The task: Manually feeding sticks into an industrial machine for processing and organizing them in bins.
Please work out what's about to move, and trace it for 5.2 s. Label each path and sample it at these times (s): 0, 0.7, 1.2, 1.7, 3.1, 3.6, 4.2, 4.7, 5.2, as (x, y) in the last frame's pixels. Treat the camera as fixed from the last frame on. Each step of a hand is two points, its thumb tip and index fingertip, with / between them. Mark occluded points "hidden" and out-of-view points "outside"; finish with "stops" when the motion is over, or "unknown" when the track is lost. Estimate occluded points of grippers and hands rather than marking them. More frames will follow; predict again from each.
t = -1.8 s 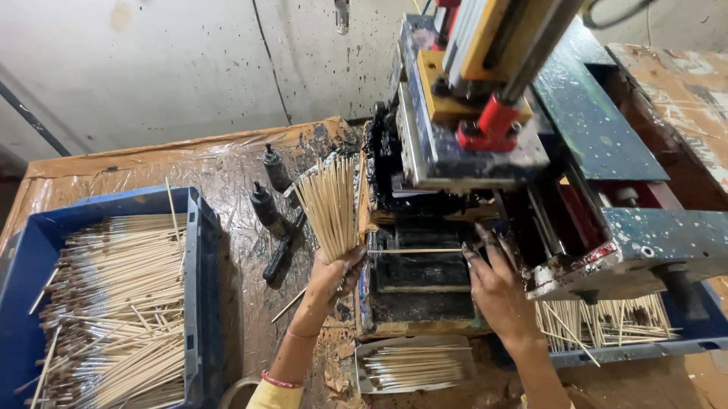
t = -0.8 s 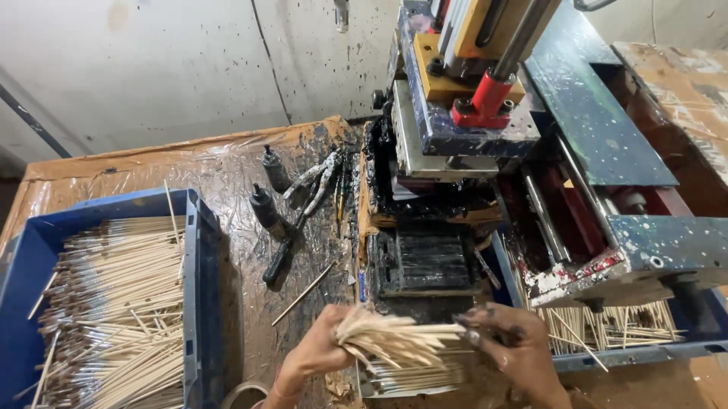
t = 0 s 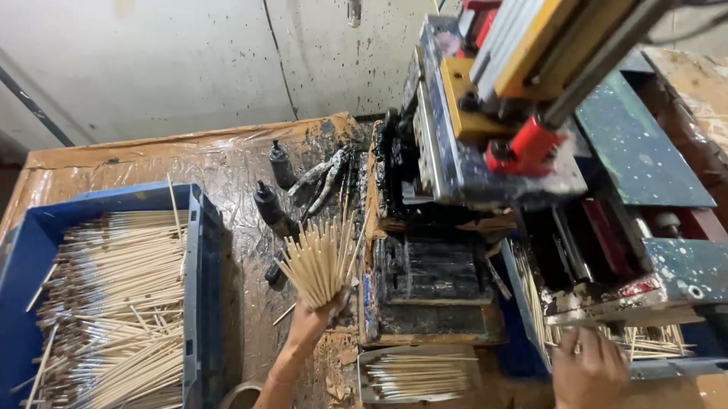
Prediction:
bundle of wooden sticks: (318, 265) (350, 212) (311, 315) (336, 257) (358, 221) (319, 304) (372, 218) (333, 269) (340, 229)
wooden stick: hidden hidden hidden hidden hidden hidden hidden (374, 249) (422, 270)
left hand: (342, 293)/(344, 286) (368, 259)/(371, 258) (328, 327)/(327, 319) (365, 291)/(366, 283) (374, 261)/(376, 259) (340, 321)/(346, 311) (385, 262)/(385, 257) (359, 301)/(363, 291) (364, 275)/(364, 272)
right hand: (560, 329)/(565, 326) (492, 297)/(490, 279) (564, 338)/(570, 331) (493, 309)/(489, 293) (500, 302)/(494, 285) (559, 334)/(566, 333) (513, 312)/(508, 285) (578, 350)/(583, 344) (491, 300)/(483, 280)

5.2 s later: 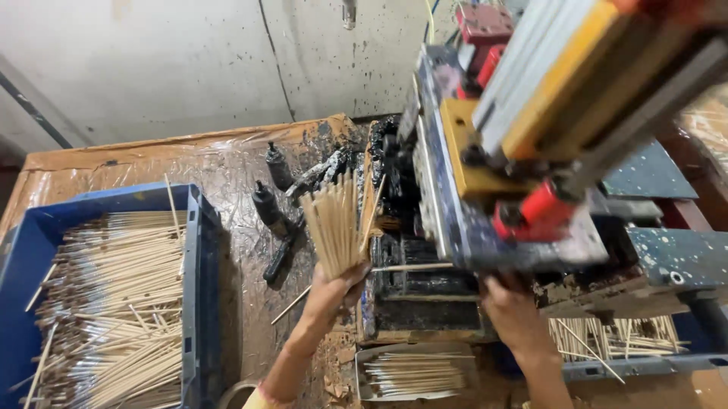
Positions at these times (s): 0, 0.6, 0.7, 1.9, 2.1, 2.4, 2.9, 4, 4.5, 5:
bundle of wooden sticks: (337, 226) (335, 254) (331, 273) (337, 327) (357, 313) (342, 222) (305, 324) (315, 311) (329, 265) (339, 234)
wooden stick: hidden hidden hidden (405, 289) (435, 335) (412, 264) hidden hidden hidden hidden
wooden stick: hidden hidden hidden hidden hidden hidden hidden hidden (423, 303) (408, 270)
left hand: (361, 273)/(360, 270) (348, 289)/(355, 284) (353, 297)/(358, 296) (353, 328)/(360, 321) (369, 327)/(369, 319) (360, 265)/(363, 263) (324, 328)/(329, 320) (330, 318)/(332, 309) (359, 301)/(362, 295) (350, 279)/(360, 273)
right hand: (487, 297)/(479, 278) (567, 331)/(575, 336) (550, 337)/(553, 335) (527, 336)/(532, 330) (491, 332)/(494, 318) (494, 302)/(490, 283) (561, 342)/(561, 338) (561, 328)/(566, 328) (482, 313)/(478, 297) (519, 326)/(505, 297)

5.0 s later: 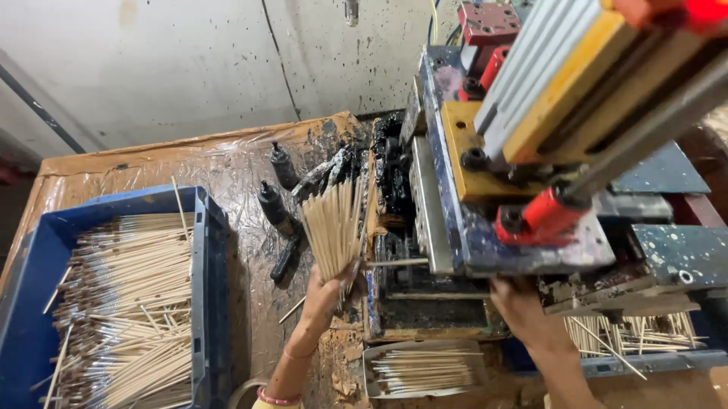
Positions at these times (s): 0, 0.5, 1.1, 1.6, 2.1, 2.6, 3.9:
bundle of wooden sticks: (334, 229) (374, 313) (343, 222) (405, 332) (348, 217) (309, 310) (383, 341)
wooden stick: hidden (427, 322) (400, 258) hidden hidden hidden hidden
wooden stick: hidden hidden hidden (439, 314) (408, 254) hidden hidden
left hand: (348, 273)/(357, 267) (369, 330)/(375, 325) (353, 265)/(361, 256) (369, 331)/(381, 326) (350, 263)/(364, 247) (330, 313)/(333, 308) (367, 330)/(374, 327)
right hand: (520, 312)/(505, 285) (487, 321)/(489, 311) (494, 297)/(490, 277) (495, 330)/(499, 323) (491, 290)/(486, 266) (564, 330)/(567, 323) (517, 321)/(517, 309)

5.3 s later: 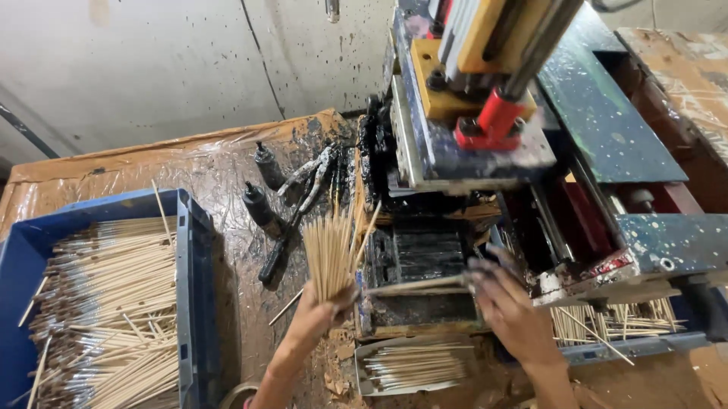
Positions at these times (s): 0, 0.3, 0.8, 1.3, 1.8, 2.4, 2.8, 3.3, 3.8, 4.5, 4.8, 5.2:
bundle of wooden sticks: (330, 257) (333, 223) (307, 309) (332, 219) (315, 259) (330, 234) (322, 234) (391, 361) (337, 229) (364, 316) (336, 234) (313, 290)
wooden stick: (415, 285) (394, 258) hidden hidden hidden hidden hidden hidden hidden hidden hidden hidden
wooden stick: hidden hidden hidden hidden (356, 242) (411, 261) (385, 257) hidden hidden hidden hidden hidden
wooden stick: hidden hidden hidden hidden hidden hidden hidden (432, 329) (391, 263) hidden hidden hidden
wooden stick: hidden hidden hidden hidden hidden hidden hidden hidden hidden (425, 320) (394, 269) (422, 271)
left hand: (352, 299)/(356, 291) (342, 269)/(352, 261) (329, 324)/(331, 318) (343, 268)/(353, 261) (331, 292)/(343, 291) (353, 274)/(356, 273) (345, 269)/(349, 260) (361, 336)/(369, 326) (352, 265)/(355, 268) (358, 324)/(365, 324) (353, 277)/(355, 280) (334, 299)/(340, 295)
right hand: (478, 297)/(473, 283) (489, 300)/(480, 280) (536, 332)/(539, 329) (479, 278)/(475, 259) (540, 319)/(543, 313) (476, 283)/(471, 268) (482, 291)/(478, 271) (491, 333)/(490, 324) (481, 299)/(479, 272) (486, 322)/(486, 310) (476, 295)/(468, 272) (504, 304)/(505, 291)

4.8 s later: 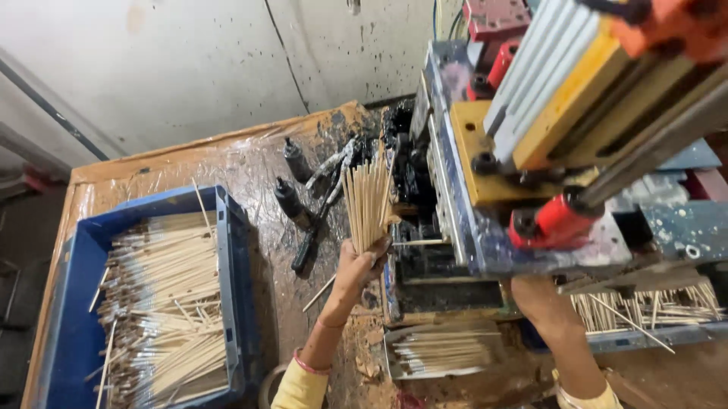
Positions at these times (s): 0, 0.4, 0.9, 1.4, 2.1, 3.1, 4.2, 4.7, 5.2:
bundle of wooden sticks: (367, 206) (346, 261) (379, 290) (361, 207) (379, 262) (420, 304) (374, 295) (370, 206) (332, 288)
wooden stick: (423, 242) (451, 245) hidden hidden hidden hidden hidden hidden hidden
wooden stick: hidden hidden (446, 303) (416, 237) hidden hidden hidden hidden hidden
wooden stick: hidden hidden hidden hidden hidden hidden (414, 258) (431, 240) hidden
left hand: (385, 247)/(386, 251) (366, 270)/(371, 266) (378, 304)/(383, 301) (373, 244)/(381, 240) (383, 291)/(387, 290) (390, 293)/(404, 282) (376, 304)/(384, 292) (373, 247)/(382, 245) (346, 296)/(350, 295)
right hand: (507, 268)/(500, 245) (537, 278)/(538, 264) (504, 301)/(502, 286) (512, 263)/(510, 243) (511, 290)/(506, 277) (518, 294)/(518, 284) (536, 306)/(535, 298) (516, 269)/(507, 248) (585, 305)/(584, 304)

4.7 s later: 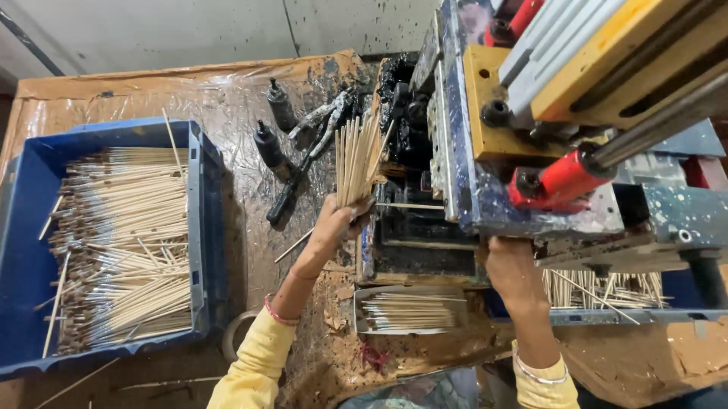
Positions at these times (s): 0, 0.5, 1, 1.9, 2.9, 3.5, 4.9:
bundle of wooden sticks: (356, 164) (307, 246) (358, 182) (398, 283) (322, 236) (352, 153) (315, 190)
wooden stick: hidden (325, 221) (426, 218) hidden hidden hidden hidden
wooden stick: hidden hidden hidden hidden (352, 203) (412, 194) hidden
left hand: (355, 208)/(365, 206) (322, 255)/(325, 255) (356, 226)/(365, 220) (377, 275)/(389, 259) (338, 249)/(344, 243) (355, 197)/(365, 194) (342, 216)/(351, 219)
right hand: (495, 241)/(489, 219) (554, 279)/(554, 279) (485, 241)/(483, 222) (486, 269)/(489, 253) (535, 269)/(535, 271) (489, 234)/(485, 216) (492, 242)/(494, 235)

